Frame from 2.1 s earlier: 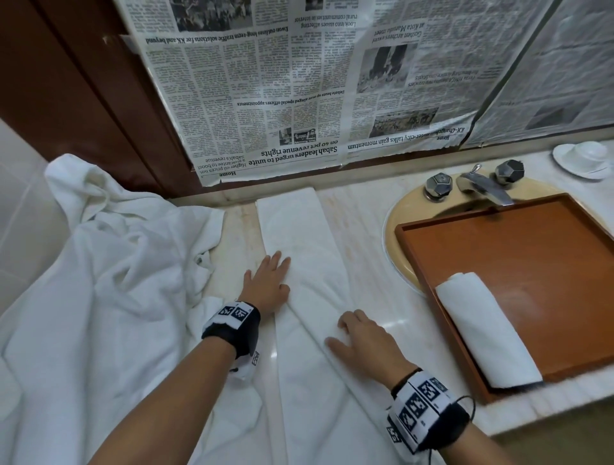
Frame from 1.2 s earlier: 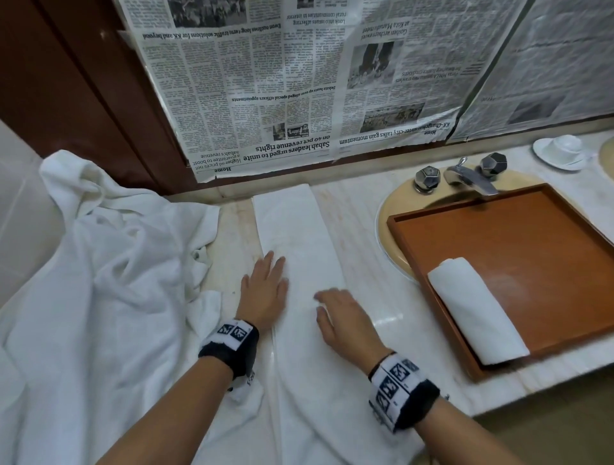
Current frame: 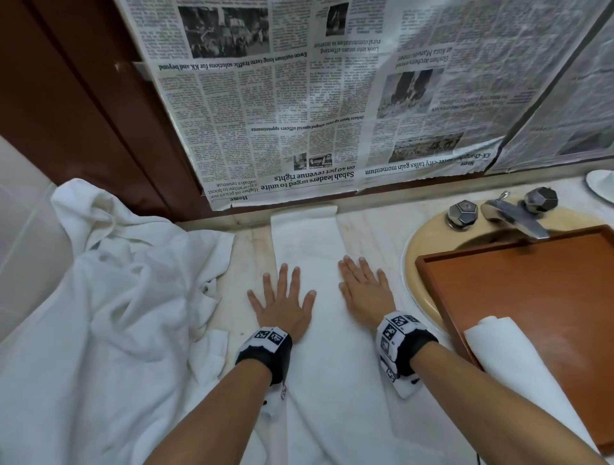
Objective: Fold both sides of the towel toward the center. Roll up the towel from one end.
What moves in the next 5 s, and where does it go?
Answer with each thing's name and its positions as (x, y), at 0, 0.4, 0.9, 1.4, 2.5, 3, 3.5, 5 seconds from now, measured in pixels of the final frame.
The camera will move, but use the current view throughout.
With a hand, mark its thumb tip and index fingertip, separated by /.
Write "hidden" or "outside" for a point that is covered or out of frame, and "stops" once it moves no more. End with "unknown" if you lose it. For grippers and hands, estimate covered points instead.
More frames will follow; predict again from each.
white hand towel: (326, 340) (328, 359) (345, 371) (352, 396) (345, 421) (344, 415) (341, 388) (345, 347)
left hand: (311, 291)/(295, 268) (319, 351)/(311, 320) (328, 351)/(316, 321) (334, 419)/(329, 407) (289, 448)/(308, 443) (316, 456)/(312, 426) (324, 449)/(313, 401) (343, 415)/(329, 369)
right hand: (343, 282)/(343, 260) (344, 352)/(344, 331) (374, 345)/(368, 320) (442, 443)/(439, 430) outside outside (367, 441)/(368, 396) (353, 407)/(350, 377)

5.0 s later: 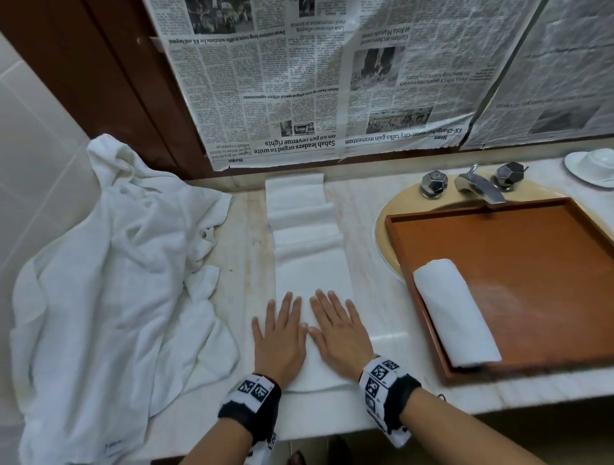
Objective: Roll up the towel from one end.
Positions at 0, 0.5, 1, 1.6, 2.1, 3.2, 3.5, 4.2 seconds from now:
white hand towel: (311, 280) (308, 289) (311, 292) (316, 285) (316, 290) (313, 307) (312, 309) (315, 312)
left hand: (301, 324)/(297, 297) (294, 357)/(293, 325) (304, 389)/(302, 364) (306, 390)/(304, 380) (298, 369)/(298, 361) (301, 381)/(303, 375) (318, 411)/(311, 392) (297, 382)/(294, 371)
right hand: (313, 326)/(317, 309) (324, 356)/(326, 323) (347, 389)/(345, 368) (350, 372)/(348, 362) (355, 371)/(351, 366) (361, 418)/(355, 389) (352, 383)/(346, 367) (354, 406)/(346, 380)

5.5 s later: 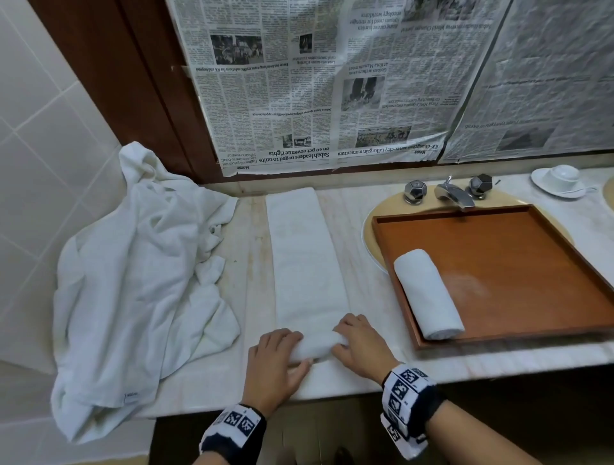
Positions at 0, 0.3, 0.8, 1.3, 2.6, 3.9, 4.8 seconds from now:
white hand towel: (309, 292) (312, 296) (312, 297) (310, 296) (310, 300) (314, 313) (313, 325)
left hand: (310, 364)/(303, 343) (307, 358)/(300, 340) (301, 332)/(288, 322) (310, 350)/(292, 327) (304, 330)/(297, 327) (314, 356)/(307, 333) (311, 365)/(303, 329)
right hand: (336, 343)/(333, 330) (339, 343)/(344, 353) (333, 358)/(333, 335) (328, 335)/(329, 320) (321, 339)/(321, 316) (324, 340)/(326, 324) (332, 370)/(325, 334)

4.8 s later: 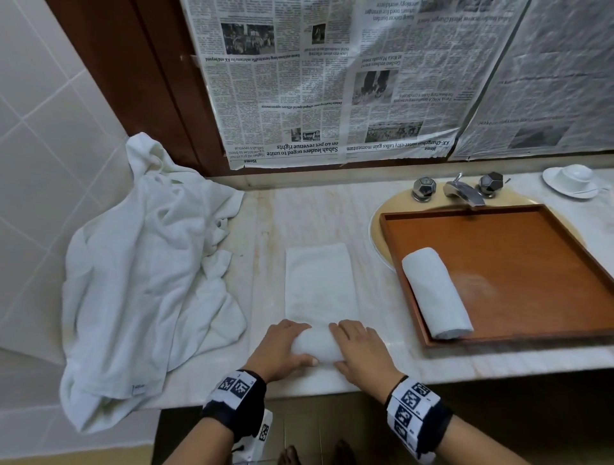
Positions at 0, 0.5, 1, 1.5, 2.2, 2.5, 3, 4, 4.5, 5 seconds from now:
white hand towel: (319, 321) (320, 322) (320, 327) (317, 326) (319, 330) (319, 328) (319, 326) (320, 316) (317, 332) (323, 346)
left hand: (318, 361)/(309, 325) (323, 353)/(319, 328) (319, 359)/(313, 324) (325, 356)/(299, 332) (315, 332)/(306, 318) (318, 351)/(306, 315) (318, 342)/(307, 309) (317, 310)/(305, 306) (323, 329)/(302, 322) (325, 334)/(310, 328)
right hand: (338, 367)/(332, 330) (340, 356)/(335, 320) (330, 359)/(335, 337) (333, 352)/(334, 323) (329, 353)/(331, 315) (329, 344)/(334, 327) (330, 346)/(331, 322) (333, 333)/(332, 292) (330, 341)/(335, 312) (338, 366)/(342, 337)

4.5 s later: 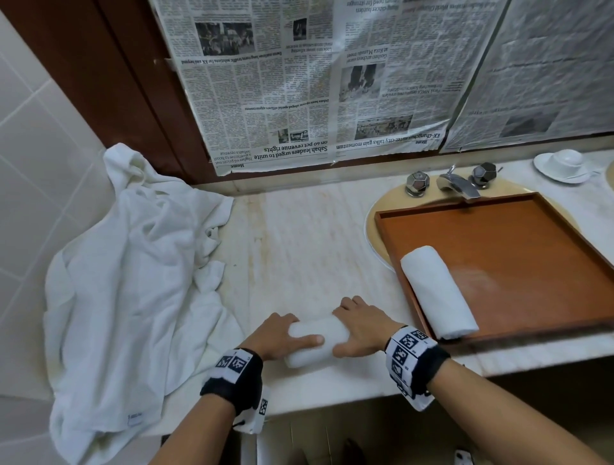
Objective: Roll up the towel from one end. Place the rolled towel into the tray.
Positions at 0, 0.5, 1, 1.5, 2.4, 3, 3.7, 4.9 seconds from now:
white hand towel: (319, 341) (326, 356) (360, 334) (470, 277) (466, 285) (465, 288) (461, 287) (472, 285)
left hand: (325, 339)/(303, 331) (328, 346)/(311, 339) (359, 314)/(352, 301) (484, 251)/(478, 233) (476, 257)/(473, 247) (465, 258)/(465, 252) (457, 256)/(458, 246) (368, 277)/(359, 258)
right hand: (333, 351)/(336, 319) (343, 378)/(345, 345) (371, 359)/(376, 318) (486, 297)/(490, 276) (489, 285)/(492, 292) (492, 288)/(485, 288) (488, 288)/(485, 280) (420, 284)/(430, 258)

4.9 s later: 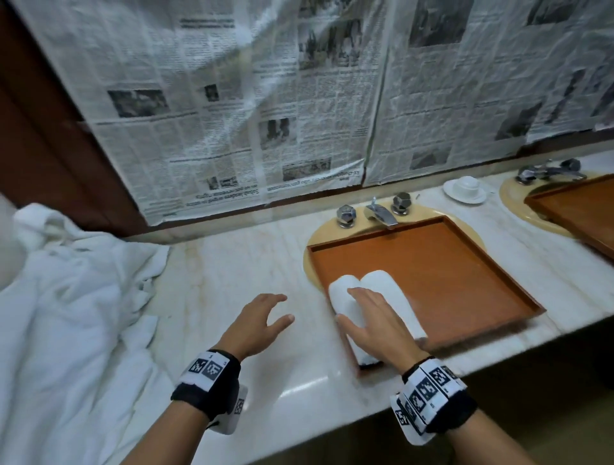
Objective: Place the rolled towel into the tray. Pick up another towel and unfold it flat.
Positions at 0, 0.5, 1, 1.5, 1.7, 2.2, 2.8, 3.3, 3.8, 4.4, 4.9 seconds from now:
white hand towel: (67, 331) (67, 331) (67, 331) (67, 331) (76, 325) (76, 325) (101, 346) (102, 346) (94, 351) (87, 426) (110, 463)
left hand: (293, 313)/(287, 295) (143, 376)/(137, 348) (56, 389)/(49, 362) (38, 300)/(20, 281) (27, 306)/(32, 292) (34, 349)/(26, 353) (50, 347)/(46, 331) (77, 308)/(60, 304) (30, 346)/(46, 319) (8, 453)/(31, 404) outside/(76, 459)
right hand: (338, 314)/(349, 287) (189, 362)/(207, 320) (114, 366)/(133, 327) (85, 293)/(108, 270) (79, 291)/(100, 276) (114, 298)/(106, 284) (121, 290)/(129, 300) (118, 306)/(133, 291) (147, 299)/(140, 277) (176, 376)/(181, 382) (204, 406)/(191, 409)

